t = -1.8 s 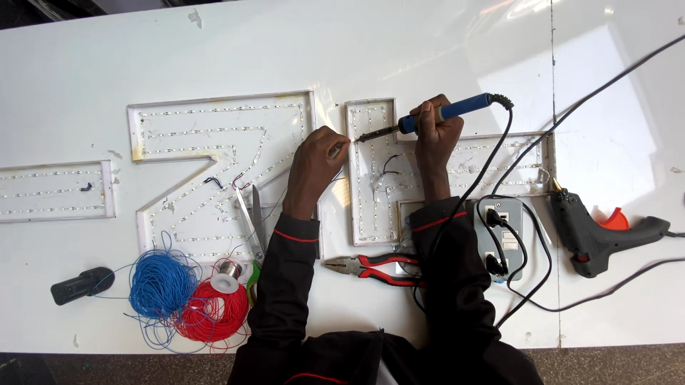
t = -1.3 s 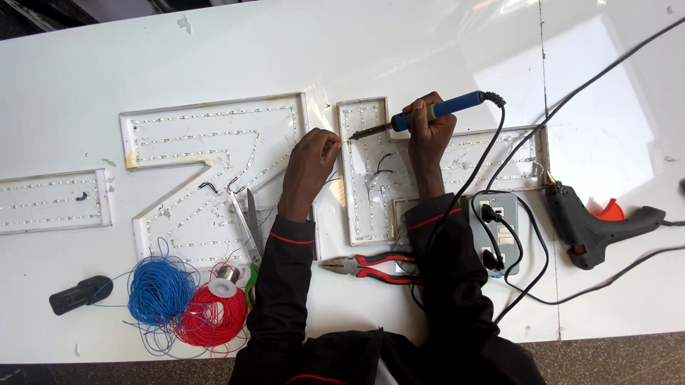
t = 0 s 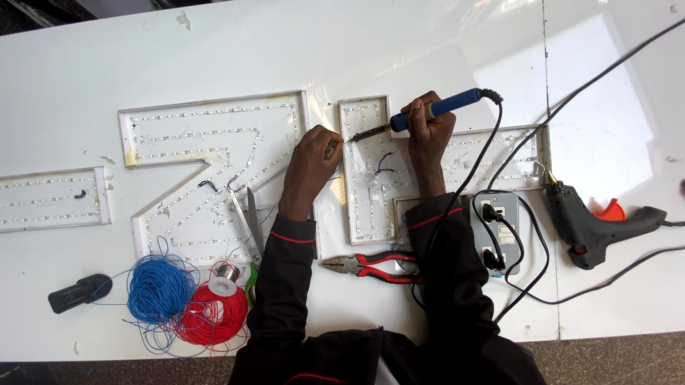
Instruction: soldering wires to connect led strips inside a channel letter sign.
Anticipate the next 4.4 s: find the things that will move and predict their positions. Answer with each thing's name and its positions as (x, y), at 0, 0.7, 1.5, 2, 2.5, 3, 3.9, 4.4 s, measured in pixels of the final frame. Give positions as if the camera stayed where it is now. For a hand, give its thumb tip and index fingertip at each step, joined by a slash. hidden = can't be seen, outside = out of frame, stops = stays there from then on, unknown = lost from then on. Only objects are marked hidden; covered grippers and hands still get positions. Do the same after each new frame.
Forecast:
blue-handled soldering iron: (414, 117) (413, 117) (415, 118) (426, 113) (442, 108) (455, 127) (439, 131) (440, 106)
strand of silver solder wire: (270, 210) (269, 211) (270, 212) (265, 183) (276, 173) stops
left hand: (342, 146)/(341, 145) (341, 146)/(341, 145) (340, 149)/(339, 147) (318, 133)/(317, 126) (355, 209)/(350, 198) (375, 217)/(366, 216) (321, 167)/(322, 169) (338, 151)/(340, 150)
right hand: (419, 94)/(407, 109) (415, 96)/(406, 110) (418, 97)/(407, 113) (441, 93)/(421, 106) (466, 93)/(442, 97) (479, 121)/(458, 115) (457, 120)/(438, 121) (457, 83)/(438, 99)

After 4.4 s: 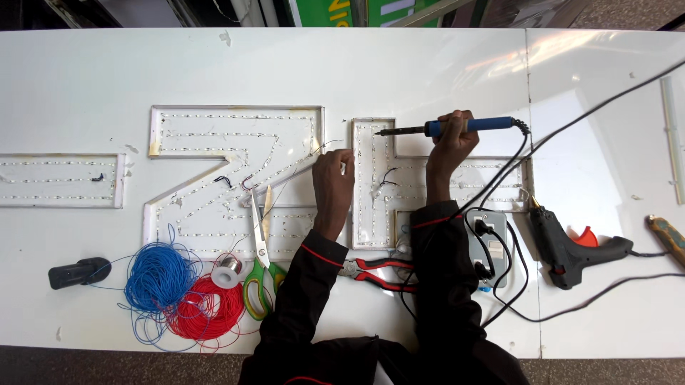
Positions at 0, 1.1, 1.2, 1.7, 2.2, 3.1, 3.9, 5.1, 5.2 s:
left hand: (350, 159)/(353, 158) (369, 158)/(368, 160) (369, 158)/(368, 161) (369, 158)/(367, 159) (370, 158)/(368, 157) (368, 159)/(367, 159) (372, 171)/(361, 151) (358, 165)/(357, 179) (362, 172)/(362, 184)
right hand: (460, 110)/(443, 122) (447, 101)/(436, 117) (445, 101)/(435, 117) (440, 103)/(431, 118) (445, 103)/(434, 119) stops

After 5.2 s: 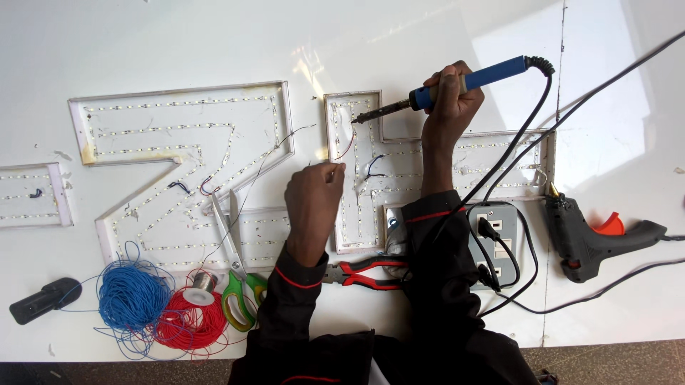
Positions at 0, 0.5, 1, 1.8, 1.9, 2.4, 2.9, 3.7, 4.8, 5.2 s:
blue-handled soldering iron: (437, 93) (438, 94) (435, 94) (431, 95) (430, 96) (417, 99) (410, 101) (407, 99) (415, 95) (448, 76)
short dark wire: hidden hidden (301, 189) (306, 177) (307, 176) stops
left hand: (341, 167)/(342, 180) (344, 153)/(340, 138) (340, 154)/(344, 156) (348, 152)/(341, 157) (346, 154)/(342, 159) (345, 155)/(337, 149) stops
right hand: (449, 71)/(432, 89) (451, 74)/(433, 91) (448, 72)/(432, 90) (442, 73)/(427, 90) (441, 73)/(425, 92) (423, 76)/(409, 95) (413, 79)/(401, 98) (405, 77)/(397, 98) (420, 71)/(408, 92) (478, 76)/(459, 71)

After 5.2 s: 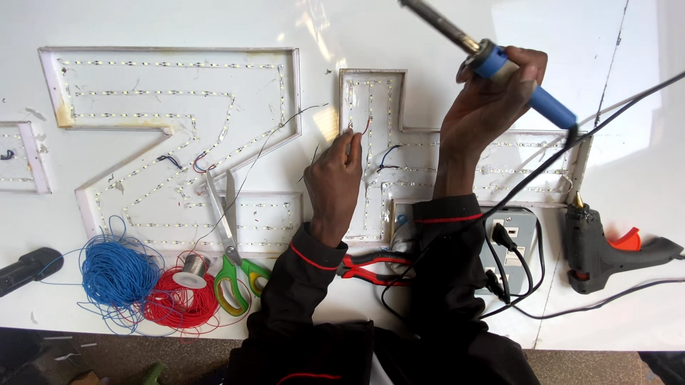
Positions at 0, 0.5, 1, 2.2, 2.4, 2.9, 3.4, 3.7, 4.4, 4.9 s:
blue-handled soldering iron: (495, 64) (593, 81) (622, 49) (470, 90) (470, 89) (466, 92) (468, 95) (472, 98) (470, 107) (452, 108)
left hand: (357, 138)/(350, 134) (358, 140)/(353, 133) (355, 140)/(350, 134) (356, 142)/(353, 142) (344, 143)/(343, 141) (313, 160)/(310, 155) (331, 151)/(329, 153) (348, 143)/(348, 142) (349, 150)/(346, 151) (348, 144)/(348, 151)
right hand: (533, 69)/(508, 60) (613, 135)/(620, 71) (599, 68)/(651, 25) (497, 102)/(484, 82) (498, 101)/(487, 78) (499, 102)/(483, 80) (502, 102)/(486, 85) (507, 101)/(487, 88) (500, 94)/(477, 97) (470, 87)/(453, 99)

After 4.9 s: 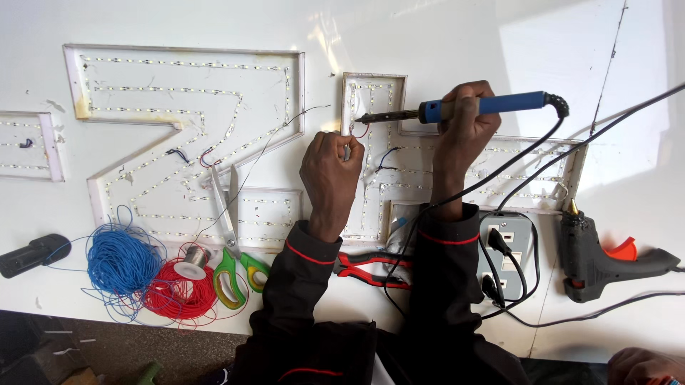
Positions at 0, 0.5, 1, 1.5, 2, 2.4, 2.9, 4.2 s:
right hand: (464, 90)/(449, 101) (459, 91)/(444, 103) (457, 92)/(443, 105) (457, 93)/(443, 106) (461, 92)/(446, 106) (466, 92)/(450, 105) (477, 93)/(454, 104) (491, 93)/(466, 101)

